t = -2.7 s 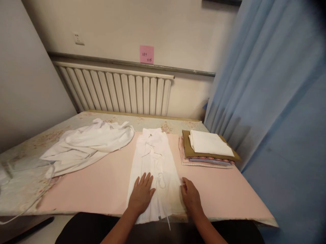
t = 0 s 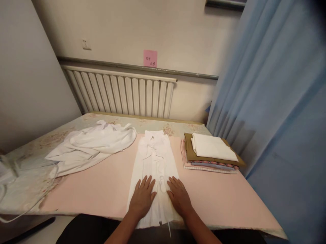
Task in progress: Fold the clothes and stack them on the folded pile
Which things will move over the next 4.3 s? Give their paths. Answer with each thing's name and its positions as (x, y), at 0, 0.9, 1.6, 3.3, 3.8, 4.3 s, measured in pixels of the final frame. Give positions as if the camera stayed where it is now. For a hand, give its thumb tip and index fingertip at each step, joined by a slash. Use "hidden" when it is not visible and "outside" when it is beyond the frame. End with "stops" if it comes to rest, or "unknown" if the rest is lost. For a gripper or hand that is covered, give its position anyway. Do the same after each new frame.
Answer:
white shirt with ties: (155, 176) (155, 176) (155, 176) (155, 176) (155, 175) (158, 188)
right hand: (169, 190)/(167, 182) (170, 190)/(167, 182) (170, 190)/(167, 182) (185, 193)/(182, 186) (185, 197)/(176, 190) (195, 210)/(187, 207)

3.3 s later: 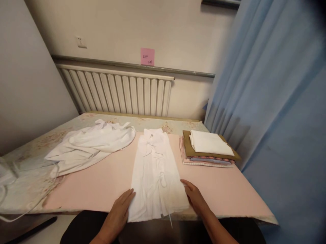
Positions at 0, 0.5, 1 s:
white shirt with ties: (155, 171) (155, 172) (159, 183)
left hand: (124, 206)/(135, 193) (122, 213)/(138, 198) (128, 231)/(140, 217)
right hand: (185, 187)/(181, 181) (185, 191)/(176, 185) (194, 202)/(186, 200)

